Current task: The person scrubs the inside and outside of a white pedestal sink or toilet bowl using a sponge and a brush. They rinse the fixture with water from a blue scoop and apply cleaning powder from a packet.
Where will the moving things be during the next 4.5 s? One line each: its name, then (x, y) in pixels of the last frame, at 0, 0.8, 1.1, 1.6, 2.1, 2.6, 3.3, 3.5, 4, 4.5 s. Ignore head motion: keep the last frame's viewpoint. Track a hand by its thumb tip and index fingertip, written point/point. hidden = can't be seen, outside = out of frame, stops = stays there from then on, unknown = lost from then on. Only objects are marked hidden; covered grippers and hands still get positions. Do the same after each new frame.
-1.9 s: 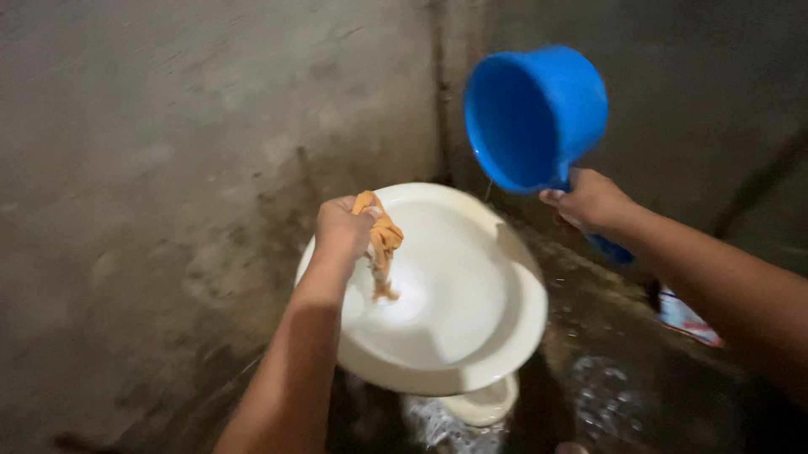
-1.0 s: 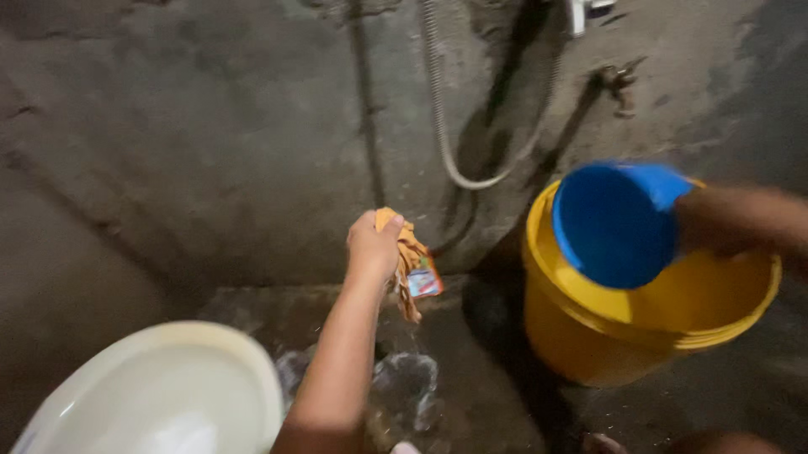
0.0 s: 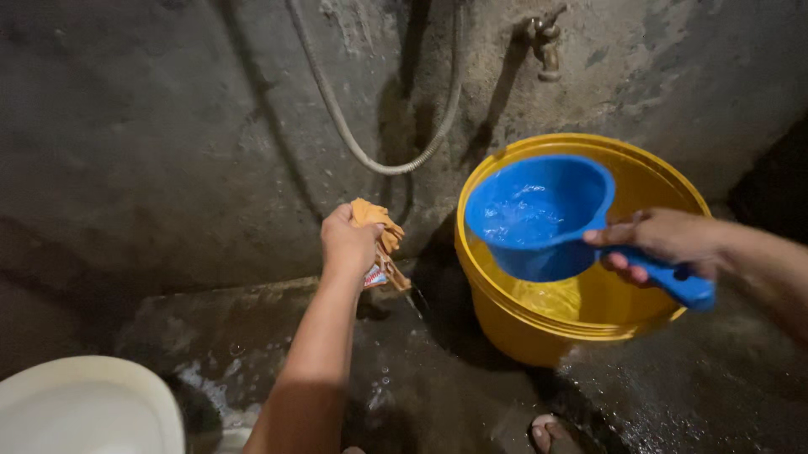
blue plastic water scoop: (549, 221) (307, 230) (180, 322) (141, 331) outside outside outside outside (39, 301) (337, 319)
orange cleaning cloth: (380, 231) (188, 305) outside outside outside outside outside outside outside (131, 383)
left hand: (381, 224)/(372, 211) (174, 271)/(172, 278) outside outside outside outside outside outside outside (145, 338)/(155, 336)
right hand: (590, 237)/(607, 257) (328, 309)/(341, 307) (192, 420)/(225, 397) (148, 410)/(177, 385) outside/(15, 366) outside outside outside (44, 391)/(66, 383) (338, 373)/(350, 369)

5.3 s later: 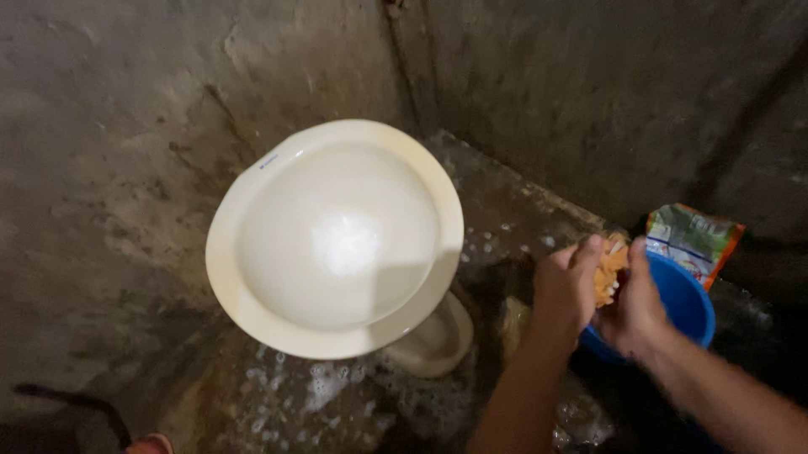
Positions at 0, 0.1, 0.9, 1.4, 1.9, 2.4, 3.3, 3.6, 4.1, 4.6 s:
orange cleaning cloth: (610, 269) (587, 263) (549, 250) (624, 272) (626, 314) stops
orange-edged detergent packet: (692, 242) (692, 242) (692, 242) (692, 242) (670, 237) (704, 235) (556, 80) (458, 120) (306, 246) (180, 223)
left hand: (590, 240)/(602, 257) (566, 243)/(570, 254) (592, 291)/(588, 292) (646, 311)/(598, 275) (606, 278)/(573, 248) (639, 266)/(593, 223) (531, 89)/(529, 89) (419, 180)/(417, 162) (220, 277)/(238, 269) (225, 277)/(254, 269)
right hand: (626, 244)/(585, 253) (600, 223)/(573, 235) (518, 227)/(507, 217) (611, 229)/(614, 254) (676, 262)/(683, 268) (726, 236)/(722, 231) (643, 152)/(594, 168) (482, 179)/(488, 180) (355, 260)/(374, 241) (245, 223)/(266, 207)

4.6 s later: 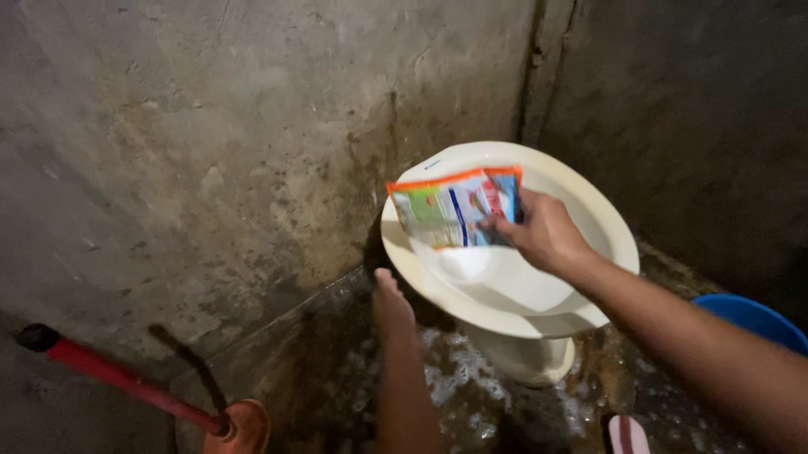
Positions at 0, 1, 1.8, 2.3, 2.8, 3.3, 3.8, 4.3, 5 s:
orange-edged detergent packet: (457, 209) (416, 177) (448, 80) (590, 60) (722, 143) (727, 222) outside outside (766, 328)
left hand: (378, 272)/(392, 271) (443, 299)/(396, 271) (443, 302)/(398, 277) (438, 296)/(396, 272) (495, 263)/(460, 233) (509, 252)/(482, 225) (522, 243)/(492, 219) (702, 302)/(661, 265) outside
right hand: (490, 220)/(500, 210) (446, 182)/(457, 176) (475, 90)/(485, 80) (616, 69)/(628, 58) (761, 165)/(783, 159) (795, 237)/(798, 236) outside outside outside/(804, 362)

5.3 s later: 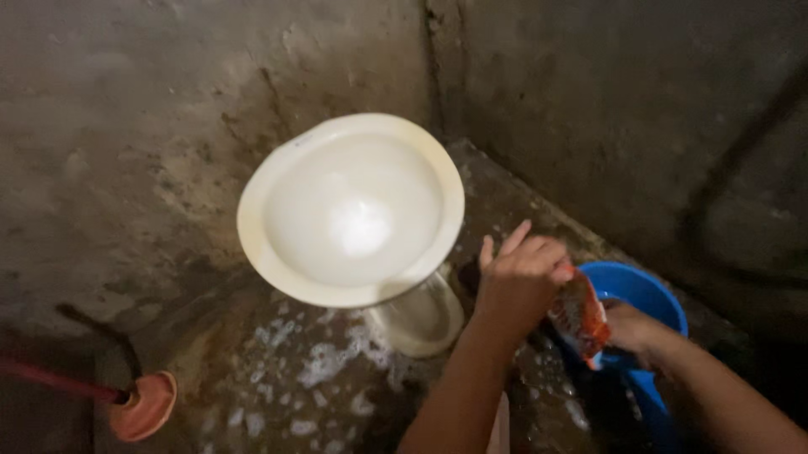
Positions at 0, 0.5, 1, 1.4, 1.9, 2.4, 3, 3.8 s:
orange-edged detergent packet: (579, 315) (516, 308) (564, 341) (572, 328) stops
white plastic bottle: hidden hidden hidden hidden outside outside outside (491, 169)
left hand: (565, 271)/(555, 264) (503, 303)/(495, 306) (547, 319)/(538, 295) (486, 336)/(480, 306) (239, 449)/(223, 432) outside outside (257, 237)/(238, 222)
right hand: (575, 308)/(575, 318) (622, 356)/(626, 350) (586, 339)/(584, 332) (543, 305)/(557, 283) (287, 399)/(288, 376) outside outside/(156, 443) (493, 210)/(459, 143)

